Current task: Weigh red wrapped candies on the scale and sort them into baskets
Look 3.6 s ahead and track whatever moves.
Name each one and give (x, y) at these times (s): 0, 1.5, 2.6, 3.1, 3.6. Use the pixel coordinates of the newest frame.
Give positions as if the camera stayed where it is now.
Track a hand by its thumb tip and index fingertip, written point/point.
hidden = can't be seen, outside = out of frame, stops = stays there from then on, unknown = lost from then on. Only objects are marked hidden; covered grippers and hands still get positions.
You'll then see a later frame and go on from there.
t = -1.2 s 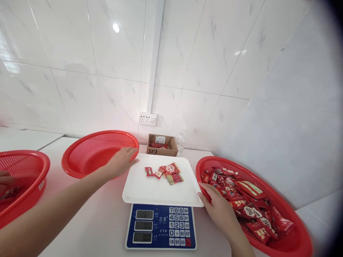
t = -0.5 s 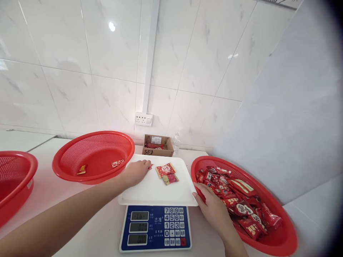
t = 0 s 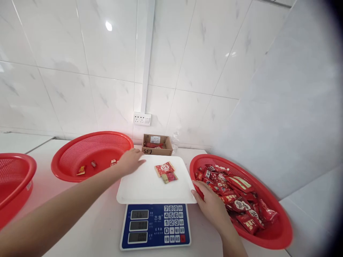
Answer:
red and gold snack packet: (164, 168) (127, 148) (82, 168) stops
left hand: (145, 159)/(144, 157) (127, 153)/(128, 144) (107, 183)/(107, 173) (106, 182)/(109, 178) (109, 183)/(112, 178)
right hand: (195, 190)/(192, 182) (195, 190)/(191, 182) (211, 176)/(209, 168) (199, 189)/(194, 183) (205, 189)/(204, 190)

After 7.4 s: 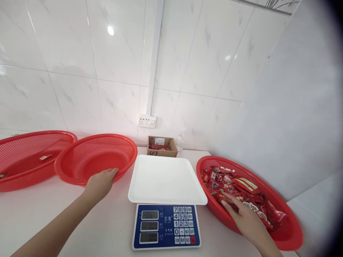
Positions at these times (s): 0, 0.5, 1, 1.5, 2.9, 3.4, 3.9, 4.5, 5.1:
red plastic basket: (96, 158) (103, 152) (94, 161) (104, 152) stops
small orange-red candy: hidden hidden hidden hidden hidden hidden hidden (147, 174) (163, 170)
dark red candy packet: hidden hidden hidden hidden hidden hidden hidden (149, 183) (155, 191)
red and black candy packet: hidden hidden hidden hidden hidden hidden hidden (147, 188) (153, 199)
left hand: (112, 175)/(116, 176) (124, 166)/(124, 165) (123, 172)/(122, 170) (125, 163)/(125, 160) unknown
right hand: (223, 200)/(221, 194) (224, 200)/(222, 194) (224, 201)/(222, 194) (224, 200)/(222, 194) (218, 205)/(210, 195) (221, 186)/(217, 183) (225, 163)/(222, 165) (158, 168)/(155, 165) (162, 185)/(159, 180)

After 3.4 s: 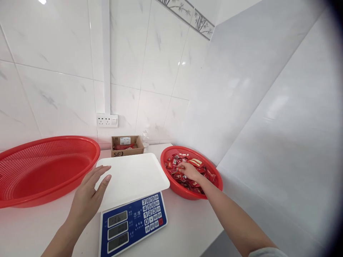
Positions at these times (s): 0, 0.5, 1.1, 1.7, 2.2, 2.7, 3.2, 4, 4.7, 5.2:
small orange-red candy: hidden hidden (124, 174) (137, 162) stops
dark red candy packet: hidden hidden (110, 187) (119, 193) (126, 185) (140, 180) (141, 173) (141, 173) (137, 169) (139, 168)
red and black candy packet: hidden hidden (111, 193) (119, 202) (121, 202) (113, 191) (115, 190) (122, 174) (128, 167) (128, 167)
left hand: (109, 177)/(110, 168) (112, 181)/(113, 174) (120, 185)/(119, 173) (124, 203)/(122, 172) (124, 203)/(122, 173) (115, 191)/(113, 170) (115, 192)/(114, 168) (115, 187)/(113, 169) (116, 191)/(116, 172) (116, 191)/(117, 173)
right hand: (180, 170)/(176, 169) (180, 151)/(178, 153) (121, 169)/(118, 167) (126, 185)/(123, 182) (133, 183)/(131, 179) (141, 183)/(137, 173) (127, 183)/(123, 176) (121, 187)/(117, 177) (137, 170)/(132, 164) (139, 169)/(134, 163)

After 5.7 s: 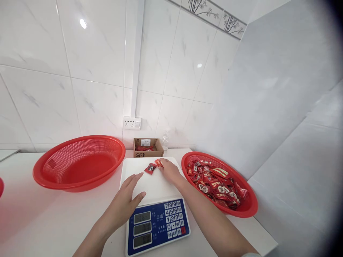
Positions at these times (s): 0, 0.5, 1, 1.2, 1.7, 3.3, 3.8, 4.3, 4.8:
dark red candy packet: (161, 167) (163, 168) (169, 172) stops
small orange-red candy: hidden hidden hidden hidden hidden hidden (182, 160) (158, 178) (193, 163)
right hand: (161, 167)/(158, 163) (164, 170)/(161, 165) (207, 181)/(206, 170) (209, 185)/(209, 177) (192, 174)/(193, 174) unknown

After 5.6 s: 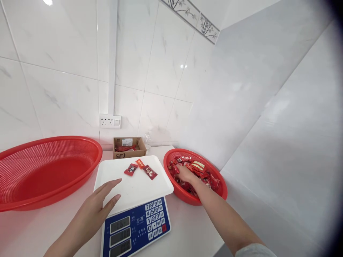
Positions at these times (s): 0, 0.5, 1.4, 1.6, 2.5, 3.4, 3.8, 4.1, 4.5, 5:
large red snack packet: hidden (192, 159) (138, 216) (135, 226) (132, 223) (112, 192) (109, 188) (107, 182) (127, 193) (136, 183)
slim red candy packet: hidden hidden hidden hidden hidden (147, 184) (146, 186) (177, 172) hidden hidden
left hand: (118, 194)/(121, 179) (118, 193)/(121, 180) (130, 212)/(136, 186) (130, 215)/(141, 197) (141, 235)/(137, 225) (118, 191)/(118, 202) (115, 188)/(114, 202) (112, 185)/(115, 192) (128, 196)/(131, 187) (120, 191)/(122, 183)
right hand: (175, 173)/(175, 169) (189, 159)/(192, 156) (146, 202)/(143, 195) (140, 217)/(136, 211) (143, 228)/(140, 225) (146, 185)/(142, 179) (145, 187)/(142, 182) (180, 172)/(178, 167) (145, 197)/(145, 177) (141, 181)/(138, 169)

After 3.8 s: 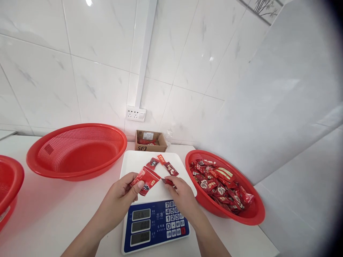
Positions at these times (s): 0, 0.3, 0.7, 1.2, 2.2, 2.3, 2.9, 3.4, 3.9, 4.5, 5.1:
small orange-red candy: (161, 159) (161, 159) (161, 159) (161, 159) (161, 159) (161, 160) (156, 166) (156, 166) (158, 166) (158, 166) hidden
dark red candy packet: (171, 169) (171, 169) (171, 169) (171, 169) (171, 169) (171, 169) (171, 169) (167, 176) (162, 182) (167, 180) hidden
red and black candy packet: (153, 163) (153, 163) (153, 163) (153, 163) (153, 163) (153, 163) (153, 163) (153, 163) (153, 163) (153, 163) (144, 166)
large red snack packet: (146, 181) (143, 174) (160, 188) (162, 178) (150, 188) (152, 183) (151, 184) (149, 188) (152, 182) (152, 186) (152, 186)
slim red candy packet: (169, 183) (203, 175) hidden hidden hidden hidden hidden hidden hidden hidden hidden
left hand: (145, 180)/(143, 193) (141, 176)/(143, 183) (156, 190)/(157, 181) (146, 183)/(148, 175) (146, 185)/(149, 176) (144, 183)/(146, 176) stops
right hand: (169, 184)/(164, 178) (208, 176)/(205, 170) (172, 195)/(171, 174) (163, 176)/(161, 164) (146, 174)/(146, 163) (153, 167)/(148, 160) (156, 166)/(153, 164) (142, 179)/(139, 168) (157, 175)/(155, 163) (167, 178)/(159, 174) (144, 168)/(143, 165)

